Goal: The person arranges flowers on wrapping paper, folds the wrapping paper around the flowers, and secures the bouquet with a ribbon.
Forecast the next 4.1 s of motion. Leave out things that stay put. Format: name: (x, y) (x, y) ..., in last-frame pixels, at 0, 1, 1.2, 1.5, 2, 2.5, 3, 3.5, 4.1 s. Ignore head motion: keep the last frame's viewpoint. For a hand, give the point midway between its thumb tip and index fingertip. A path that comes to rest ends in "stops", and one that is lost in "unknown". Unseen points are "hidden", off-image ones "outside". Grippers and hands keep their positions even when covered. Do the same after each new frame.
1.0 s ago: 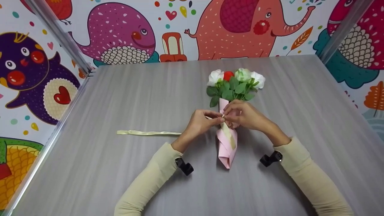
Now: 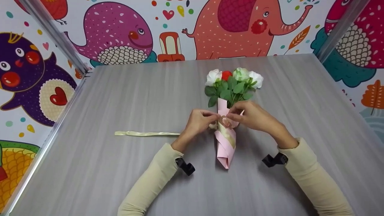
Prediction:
left hand: (219, 119) (214, 117) (212, 116) (211, 120) (218, 121) (227, 122) (222, 126) stops
right hand: (228, 121) (234, 134) (235, 133) (235, 131) (234, 131) (234, 131) (233, 131) stops

